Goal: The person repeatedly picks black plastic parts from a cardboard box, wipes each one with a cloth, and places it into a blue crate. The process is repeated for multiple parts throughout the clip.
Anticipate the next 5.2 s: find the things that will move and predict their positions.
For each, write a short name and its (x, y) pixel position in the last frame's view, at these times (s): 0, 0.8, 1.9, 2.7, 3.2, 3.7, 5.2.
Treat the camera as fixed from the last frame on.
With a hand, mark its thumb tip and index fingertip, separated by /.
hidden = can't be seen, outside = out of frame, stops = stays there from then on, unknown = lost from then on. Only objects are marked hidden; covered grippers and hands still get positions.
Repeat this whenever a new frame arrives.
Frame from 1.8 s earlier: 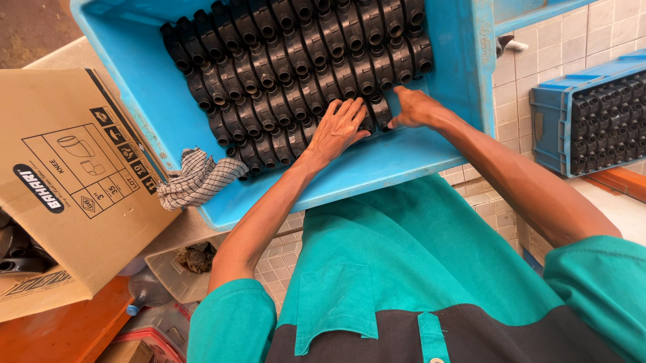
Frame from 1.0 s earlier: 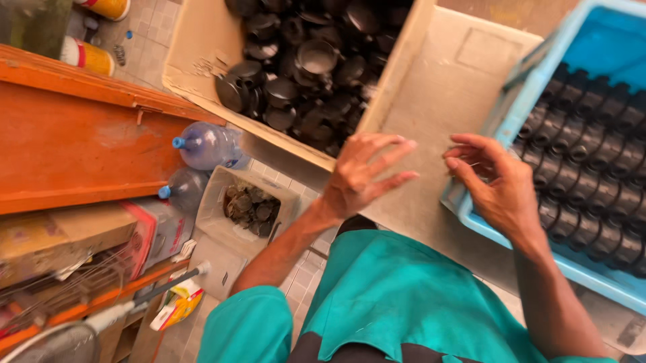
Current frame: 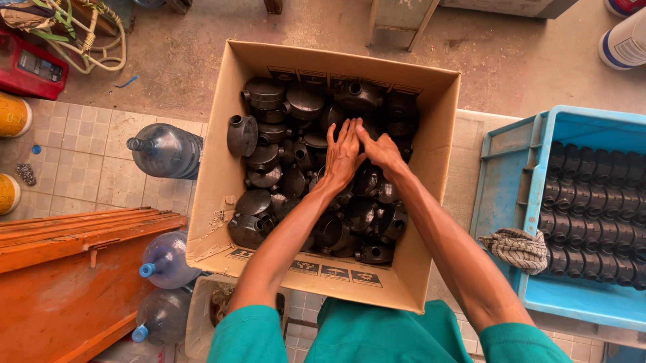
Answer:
checkered cloth: (517, 249) (517, 249) (548, 280) (554, 264) (545, 303) (570, 265) (570, 276)
round black plastic part: (367, 133) (530, 266) (570, 298) (583, 299) stops
left hand: (366, 155)/(359, 121) (533, 289)/(548, 258) (569, 316)/(581, 287) (600, 338)/(618, 303) outside/(635, 309) (577, 313)/(605, 285) (577, 308)/(583, 277)
right hand: (357, 126)/(378, 140) (535, 287)/(538, 251) (568, 312)/(579, 295) (545, 314)/(590, 268) (572, 283)/(542, 271) (582, 318)/(599, 306) (607, 310)/(618, 319)

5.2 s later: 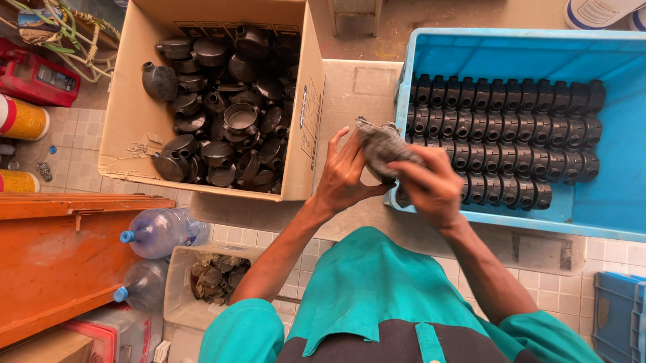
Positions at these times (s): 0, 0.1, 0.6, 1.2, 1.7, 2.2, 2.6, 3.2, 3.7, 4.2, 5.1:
checkered cloth: (389, 153) (426, 151) (410, 169) (410, 142) (408, 171) (405, 163) (406, 168) (413, 149) (399, 156) (410, 173) (408, 156)
round black plastic part: (378, 161) (370, 143) (387, 156) (382, 143) (380, 144) (377, 148) (379, 148) (384, 141) (381, 145) (388, 146) (385, 140)
left hand: (394, 179)/(377, 140) (387, 173)/(360, 118) (388, 183)/(394, 128) (390, 163)/(380, 117) (392, 174)/(366, 111) (388, 184)/(373, 113) (384, 172)/(381, 119) (394, 162)/(389, 117) (401, 169)/(387, 118) (398, 181)/(395, 123) (399, 171)/(378, 112)
right hand: (397, 165)/(394, 165) (432, 160)/(436, 152) (403, 156)/(409, 134) (395, 165)/(406, 150) (421, 156)/(425, 137) (413, 162)/(416, 141) (399, 172)/(403, 152) (403, 162)/(408, 156) (401, 172)/(402, 179) (397, 165)/(412, 135) (396, 163)/(401, 144)

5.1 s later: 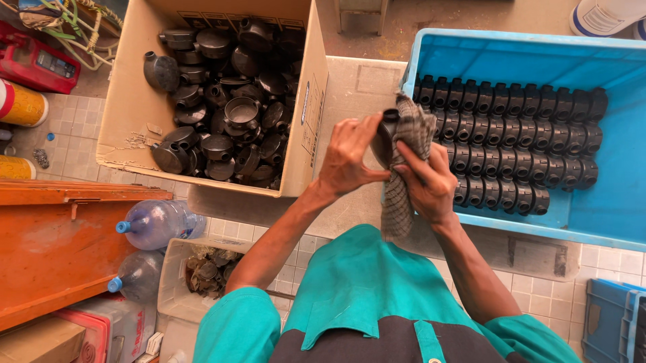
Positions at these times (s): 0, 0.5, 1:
checkered cloth: (408, 156) (404, 145) (397, 147)
round black plastic part: (386, 139) (358, 137) (359, 147)
left hand: (398, 171)/(379, 111) (372, 166)/(341, 115) (362, 170)/(353, 124)
right hand: (396, 163)/(402, 144) (400, 155)/(398, 129) (372, 155)/(374, 125)

